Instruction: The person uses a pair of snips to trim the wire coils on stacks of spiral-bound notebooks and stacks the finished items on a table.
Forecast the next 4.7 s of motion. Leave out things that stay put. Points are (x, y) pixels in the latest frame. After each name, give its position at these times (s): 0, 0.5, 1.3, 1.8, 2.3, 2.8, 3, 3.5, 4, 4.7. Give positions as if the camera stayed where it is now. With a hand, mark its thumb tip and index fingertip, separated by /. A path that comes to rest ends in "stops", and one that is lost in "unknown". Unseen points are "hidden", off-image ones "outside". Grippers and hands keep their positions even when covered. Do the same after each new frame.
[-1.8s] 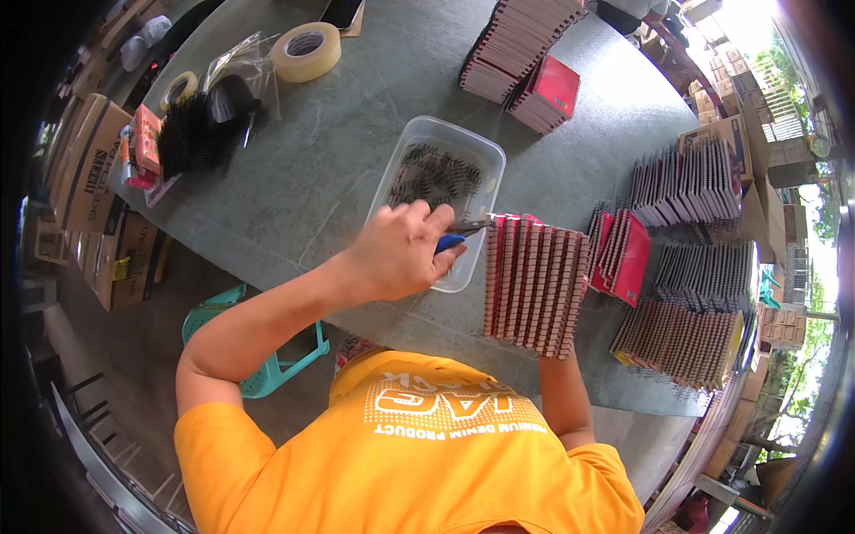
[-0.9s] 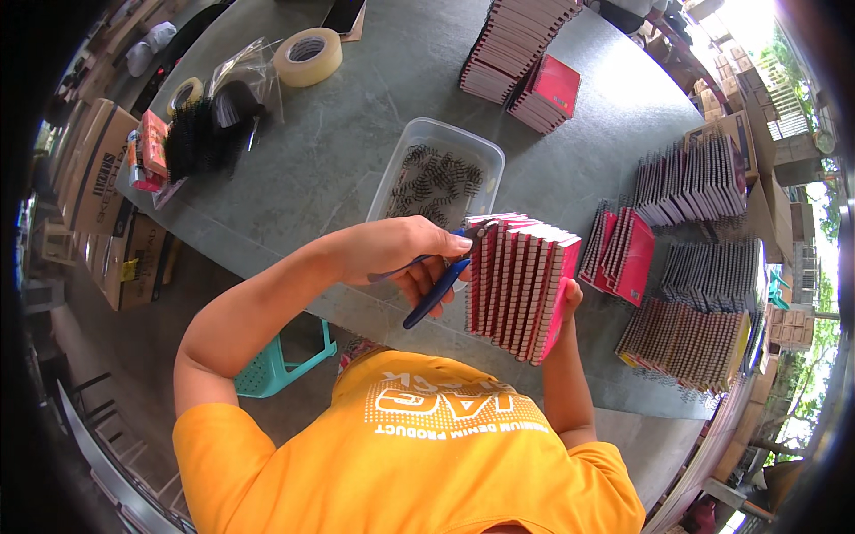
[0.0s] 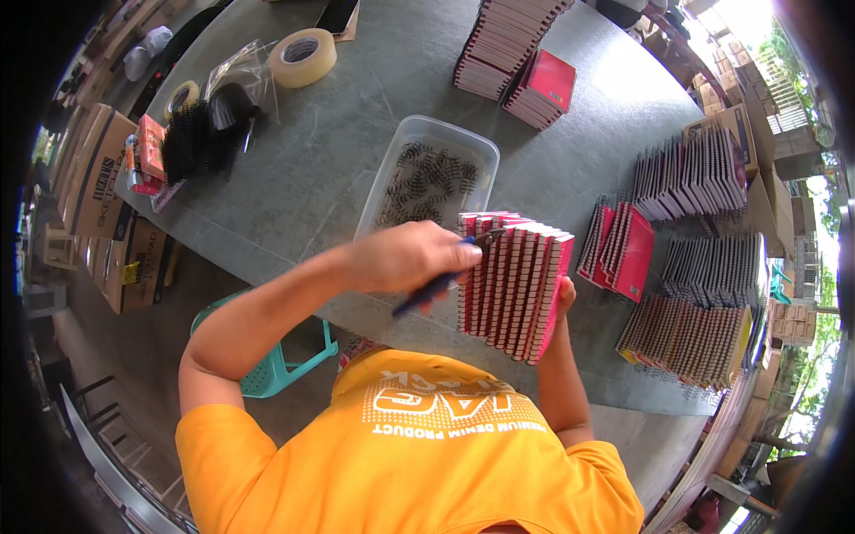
blue-handled snips: (458, 263) (467, 248) (463, 275) (474, 281) (297, 196) (297, 231) stops
stack of red spiral notebooks: (513, 284) (511, 282) (510, 286) (511, 285) (515, 324) (476, 397) (481, 378) (534, 327) (515, 325) (516, 323)
left hand: (474, 258)/(456, 267) (477, 259)/(449, 267) (483, 265)/(465, 301) (492, 263)/(474, 302) (321, 210)/(304, 193) (483, 403)/(524, 339) (471, 393)/(506, 332) (487, 360)/(531, 272) (521, 260)/(526, 274) (513, 257)/(519, 281)
right hand: (565, 282)/(520, 259) (560, 283)/(514, 259) (558, 283)/(511, 262) (553, 282)/(511, 265) (560, 329)/(516, 306) (472, 401)/(463, 361) (572, 370)/(517, 353) (501, 367)/(580, 314) (479, 361)/(562, 314) (492, 363)/(539, 346)

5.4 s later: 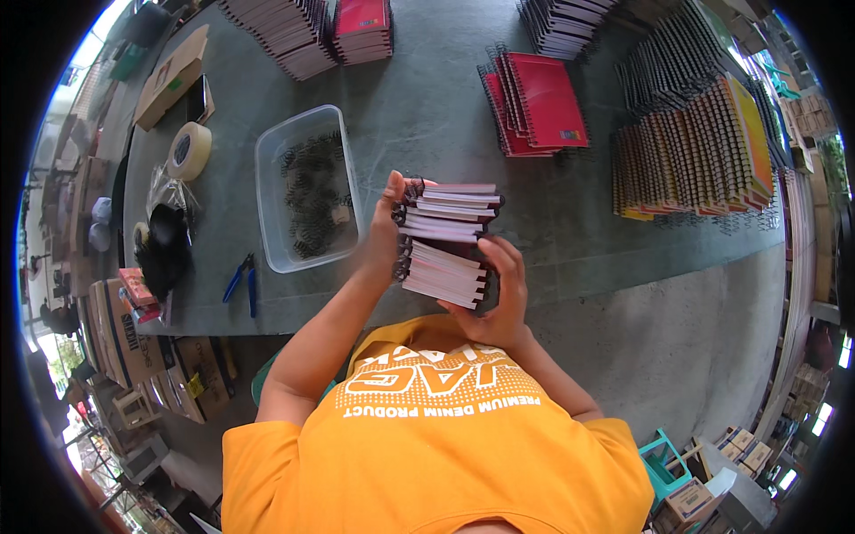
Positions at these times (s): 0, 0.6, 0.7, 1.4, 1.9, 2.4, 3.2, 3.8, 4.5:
blue-handled snips: (246, 275) (246, 275) (246, 275) (246, 275) (251, 229) (294, 210) stops
stack of red spiral notebooks: (448, 244) (447, 238) (442, 246) (452, 234) (428, 213) (425, 218) (417, 220) (417, 219) (409, 217)
left hand: (386, 175)/(429, 188) (393, 173)/(438, 199) (393, 170)/(440, 195) (256, 272)/(239, 245) (259, 256)/(257, 237) (291, 235)/(285, 204) (288, 236)/(285, 199) (285, 234)/(282, 212) (285, 235)/(283, 206)
right hand: (443, 298)/(478, 247) (435, 292)/(498, 200) (436, 299)/(492, 203) (519, 187)/(446, 187) (469, 160)/(412, 180) (461, 162)/(415, 185) (444, 164)/(411, 189) (442, 162)/(409, 188) (434, 158)/(403, 185)

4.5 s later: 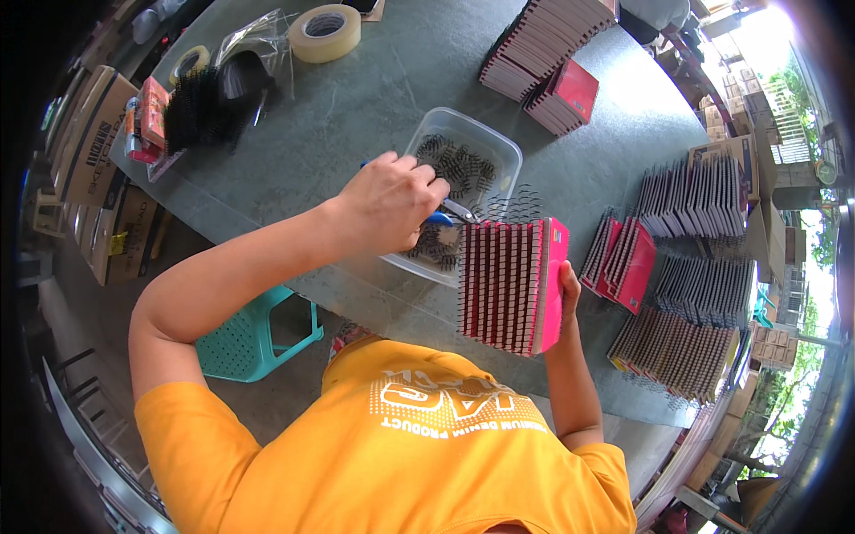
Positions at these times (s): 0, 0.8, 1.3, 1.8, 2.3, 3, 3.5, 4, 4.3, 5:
blue-handled snips: (441, 212) (443, 216) (448, 215) (455, 206) (459, 205) (466, 213) (452, 191) (473, 192) (460, 204) (470, 283)
stack of red spiral notebooks: (512, 286) (510, 286) (509, 283) (508, 282) (508, 282) (506, 286) (510, 291) (508, 288) (509, 298) (543, 318)
left hand: (404, 220)/(428, 195) (405, 220)/(425, 198) (416, 219)/(429, 201) (418, 213)/(448, 179) (422, 214)/(448, 187) (431, 217)/(460, 184) (455, 230)/(466, 202) (486, 222)/(476, 212) (465, 236)/(468, 208) (481, 282)/(479, 292)
right hand: (566, 264)/(522, 258) (565, 265)/(521, 259) (565, 263)/(520, 255) (562, 262)/(517, 256) (561, 264)/(518, 255) (556, 267)/(514, 260) (561, 271)/(520, 264) (548, 273)/(512, 266) (563, 277)/(517, 269) (583, 308)/(550, 284)

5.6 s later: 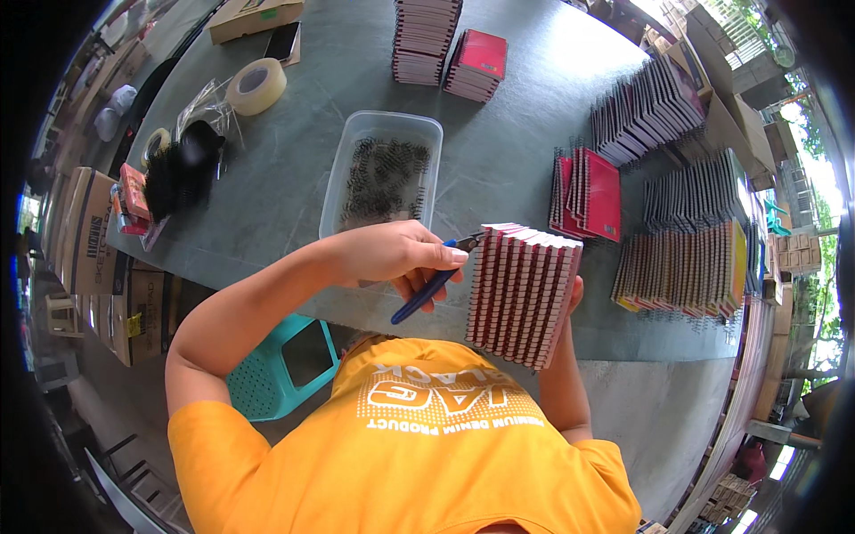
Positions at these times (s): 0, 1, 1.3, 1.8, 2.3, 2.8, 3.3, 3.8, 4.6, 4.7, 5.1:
blue-handled snips: (445, 266) (464, 269) (468, 267) (475, 273) (471, 270) (480, 252) (481, 252) (470, 245) (270, 210) stops
stack of red spiral notebooks: (522, 294) (522, 289) (519, 288) (518, 287) (516, 285) (513, 283) (507, 283) (501, 284) (498, 244) (486, 246) (536, 234)
left hand: (461, 256)/(449, 286) (481, 251)/(463, 286) (486, 253)/(466, 287) (496, 258)/(472, 280) (490, 256)/(468, 298) (497, 265)/(463, 280) (492, 257)/(465, 266) (473, 260)/(455, 229) (392, 155)/(396, 141) (459, 180)/(466, 170) (500, 204)/(504, 165)

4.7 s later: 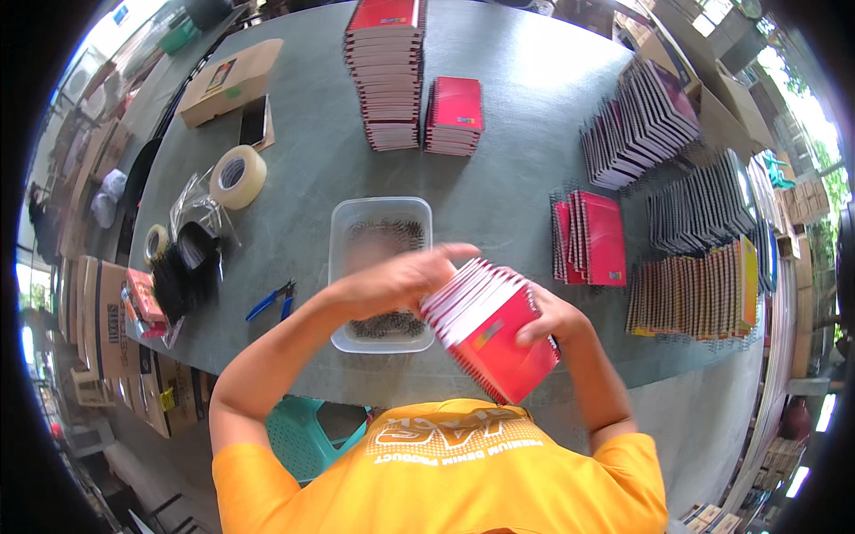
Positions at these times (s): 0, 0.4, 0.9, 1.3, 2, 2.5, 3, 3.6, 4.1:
stack of red spiral notebooks: (490, 327) (538, 309) (506, 146) (479, 81) (457, 86) stops
stack of red spiral notebooks: (589, 238) (589, 238) (589, 238) (589, 238) (589, 238) (591, 244) (568, 418) (546, 418) (534, 413)
left hand: (450, 287)/(460, 252) (497, 296)/(498, 236) (511, 175)/(449, 152) (459, 101)/(454, 108) (459, 137)/(450, 131) (578, 206)/(545, 207) (584, 385)/(572, 361) (582, 352)/(565, 370) (587, 415)/(615, 365)
right hand: (519, 335)/(483, 281) (579, 241)/(531, 243) (557, 146)/(524, 132) (497, 57)/(481, 65) (519, 78)/(534, 80) (609, 224)/(581, 226) (586, 434)/(572, 405) (480, 425)/(565, 420) (473, 415)/(560, 422)

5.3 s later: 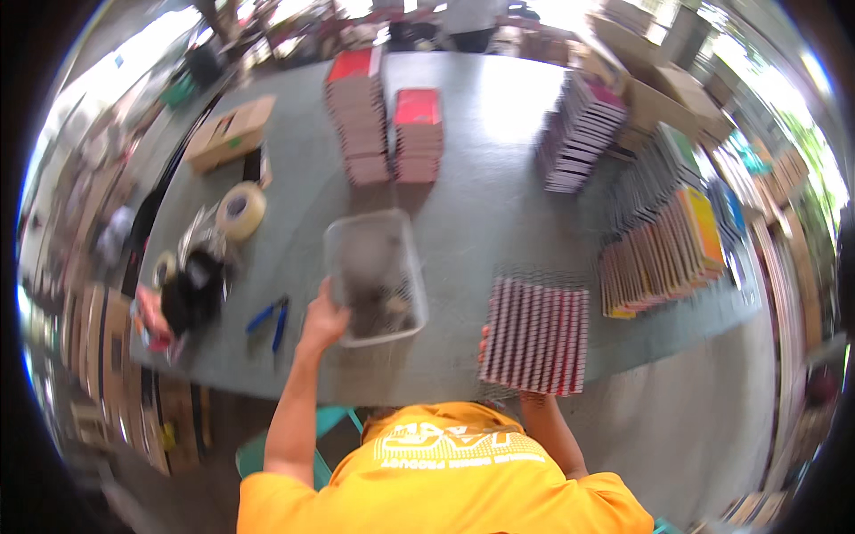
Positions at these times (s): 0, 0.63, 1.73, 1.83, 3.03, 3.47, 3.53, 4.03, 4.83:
blue-handled snips: (274, 316) (275, 300) (450, 279) (449, 279) (449, 277) (453, 285) (453, 285) (455, 277) (465, 281)
stack of red spiral notebooks: (534, 334) (573, 301) (545, 313) (545, 312) hidden hidden hidden (534, 315) (532, 316)
clear plastic tub of wire clippings: (375, 276) (447, 283) stops
left hand: (350, 305)/(330, 282) (278, 325)/(257, 301) (433, 295)/(440, 262) (434, 294)/(440, 260) (423, 293)/(433, 264) (424, 303)/(432, 280) (426, 301)/(434, 279) (429, 293)/(442, 260) (433, 306)/(443, 274)
right hand: (550, 333)/(506, 314) (599, 298)/(557, 288) (591, 277)/(550, 276) (591, 276)/(551, 275) unknown

